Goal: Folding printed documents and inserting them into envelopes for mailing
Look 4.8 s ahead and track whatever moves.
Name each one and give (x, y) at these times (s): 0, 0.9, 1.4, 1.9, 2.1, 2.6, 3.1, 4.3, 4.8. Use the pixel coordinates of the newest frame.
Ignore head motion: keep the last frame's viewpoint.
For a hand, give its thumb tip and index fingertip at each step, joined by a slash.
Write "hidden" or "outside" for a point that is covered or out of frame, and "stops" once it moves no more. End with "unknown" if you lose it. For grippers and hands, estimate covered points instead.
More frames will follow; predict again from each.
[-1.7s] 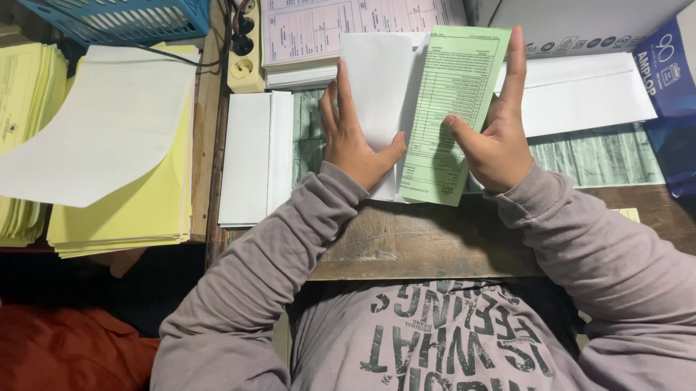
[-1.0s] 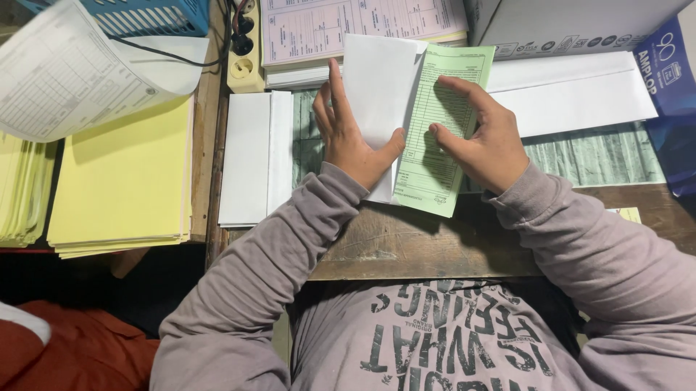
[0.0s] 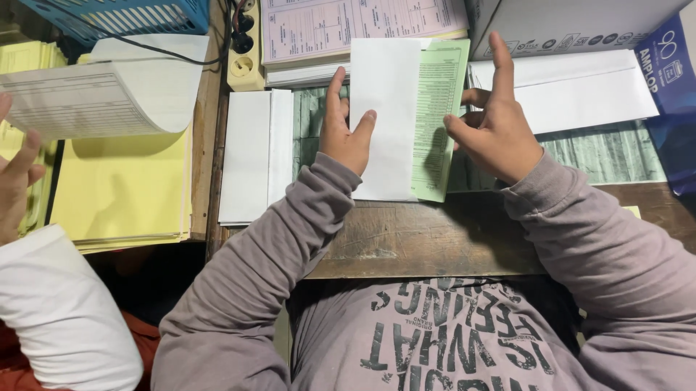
white envelope: (385, 117) (399, 117) (396, 109) (262, 128) (260, 146) (252, 146) stops
pink printed forms: (353, 20) (353, 20) (353, 20) (353, 20) (353, 20) outside outside outside (356, 29)
left hand: (369, 112)/(344, 72) (386, 119)/(349, 66) (426, 146)/(345, 61) (297, 164)/(265, 110) (290, 168)/(261, 133) (298, 152)/(255, 121) (288, 139)/(255, 111) (331, 146)/(321, 135) (352, 142)/(328, 116)
right hand: (448, 117)/(493, 34) (460, 94)/(474, 67) (446, 115)/(402, 117) (445, 112)/(407, 100) (420, 92)/(409, 68) (427, 34)/(424, 37) (437, 34)/(435, 40) (423, 29)/(426, 27) (414, 122)/(412, 120)

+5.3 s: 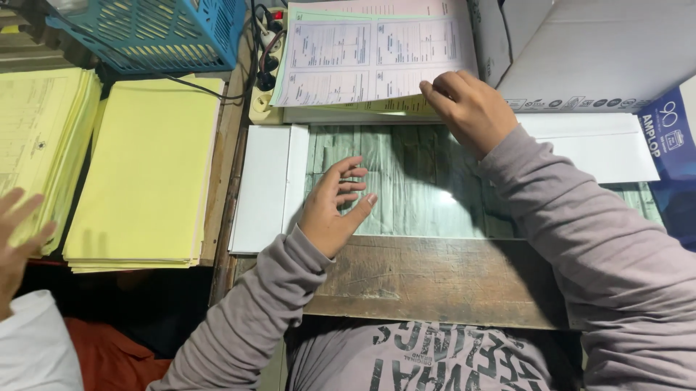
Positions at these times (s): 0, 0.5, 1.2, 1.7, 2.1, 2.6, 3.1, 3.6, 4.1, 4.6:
pink printed forms: (375, 54) (375, 52) (378, 51) (370, 104) (345, 176) (436, 200) (425, 222) (431, 219) (431, 220) (406, 217)
left hand: (375, 198)/(357, 158) (379, 209)/(372, 175) (381, 211)/(375, 180) (376, 212)/(345, 159) (330, 192)/(306, 169) (403, 267)/(466, 226) (460, 302)/(458, 225) (411, 262)/(409, 190) (416, 266)/(423, 196) (415, 248)/(413, 181)
right hand: (433, 92)/(428, 90) (439, 94)/(437, 91) (430, 100)/(435, 96) (405, 177)/(413, 182) (411, 260)/(413, 238) (563, 188)/(481, 169) (500, 212)/(507, 141) (500, 201)/(537, 122) (504, 189)/(514, 147) (458, 240)/(451, 211)

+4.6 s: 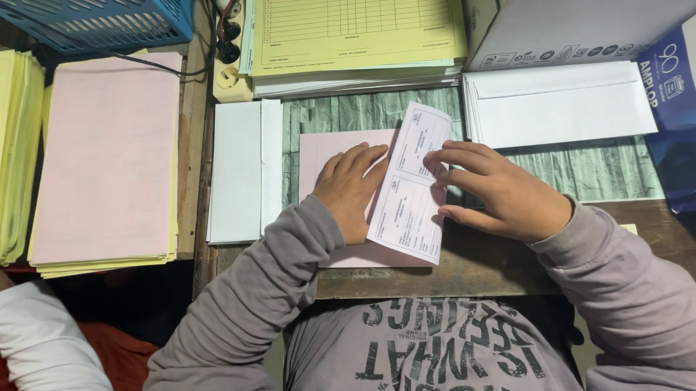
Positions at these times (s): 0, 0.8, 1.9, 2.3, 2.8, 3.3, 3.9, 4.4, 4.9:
left hand: (401, 225)/(395, 154) (383, 171)/(375, 134) (425, 244)/(436, 183) (424, 247)/(433, 196) (384, 225)/(382, 173) (386, 224)/(384, 171) (387, 225)/(385, 170) (410, 225)/(404, 158) (414, 232)/(402, 154)
right hand: (443, 216)/(435, 184) (435, 198)/(440, 126) (463, 165)/(486, 104) (463, 182)/(444, 157) (453, 195)/(436, 171) (416, 220)/(411, 164) (414, 220)/(406, 163) (415, 220)/(406, 158) (414, 224)/(409, 156)

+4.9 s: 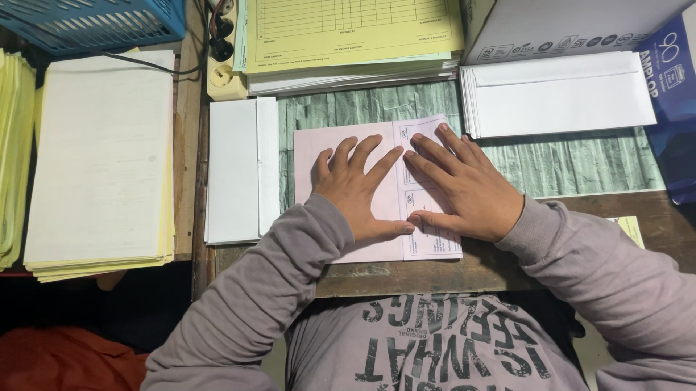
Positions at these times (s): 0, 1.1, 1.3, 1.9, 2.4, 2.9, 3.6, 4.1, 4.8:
pink printed forms: (378, 191) (378, 192) (377, 192) (377, 191) (379, 191) (404, 139) (402, 168) (392, 172) (392, 177)
left hand: (413, 228)/(399, 149) (411, 231)/(399, 149) (410, 232)/(400, 151) (411, 231)/(398, 150) (412, 229)/(398, 142) (352, 174)/(280, 75) (395, 207)/(396, 150) (406, 207)/(398, 152) (392, 226)/(394, 160)
right hand: (413, 220)/(407, 151) (416, 192)/(435, 136) (418, 173)/(435, 127) (462, 322)/(472, 283) (433, 198)/(454, 123) (492, 142)/(493, 108) (455, 192)/(447, 169) (458, 182)/(449, 162) (436, 189)/(427, 147)

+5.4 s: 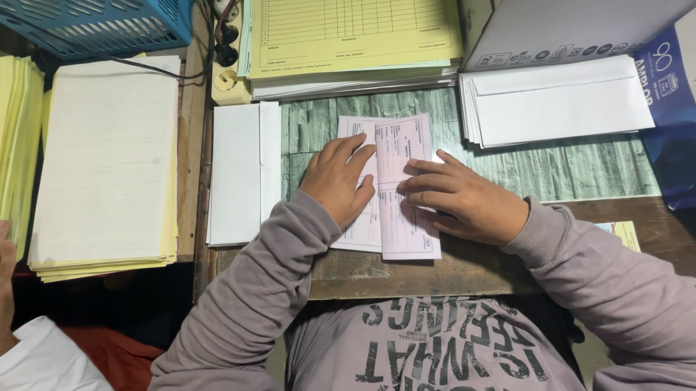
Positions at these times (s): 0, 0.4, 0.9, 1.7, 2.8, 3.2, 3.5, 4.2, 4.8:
left hand: (369, 178)/(373, 147) (388, 205)/(381, 151) (384, 226)/(376, 154) (386, 229)/(377, 153) (388, 236)/(379, 151) (390, 254)/(378, 148) (390, 252)/(376, 140) (360, 146)/(332, 121) (373, 153)/(353, 134)
right hand: (420, 218)/(403, 204) (407, 214)/(401, 176) (414, 225)/(406, 161) (410, 205)/(416, 144) (444, 349)/(447, 289) (400, 186)/(402, 128) (408, 180)/(446, 97) (423, 178)/(416, 184) (413, 196)/(405, 163)

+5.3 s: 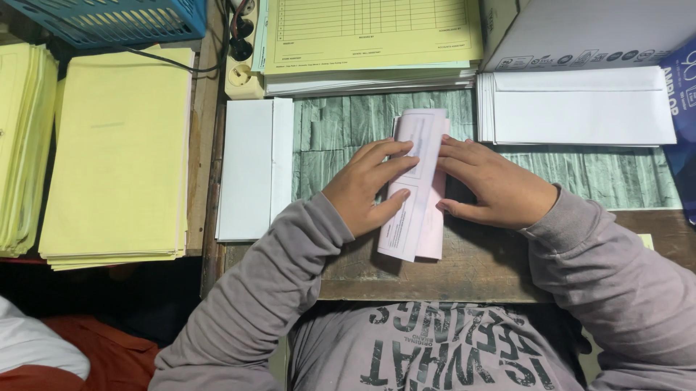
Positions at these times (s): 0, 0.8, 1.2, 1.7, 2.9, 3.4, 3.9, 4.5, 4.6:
white envelope: (581, 105) (581, 105) (581, 105) (581, 105) (581, 105) (581, 105) (575, 101) (443, 142) (442, 149)
left hand: (405, 191)/(416, 161) (423, 204)/(425, 156) (428, 208)/(428, 153) (434, 213)/(429, 154) (424, 361)/(390, 270) (427, 201)/(411, 195) (435, 196)/(410, 194) (445, 198)/(416, 188) (442, 188)/(418, 196)
right hand: (434, 206)/(425, 165) (439, 216)/(438, 137) (439, 215)/(441, 145) (435, 215)/(437, 157) (412, 166)/(390, 121) (477, 138)/(476, 120) (570, 133)/(567, 126) (474, 168)/(479, 168) (442, 188)/(450, 182)

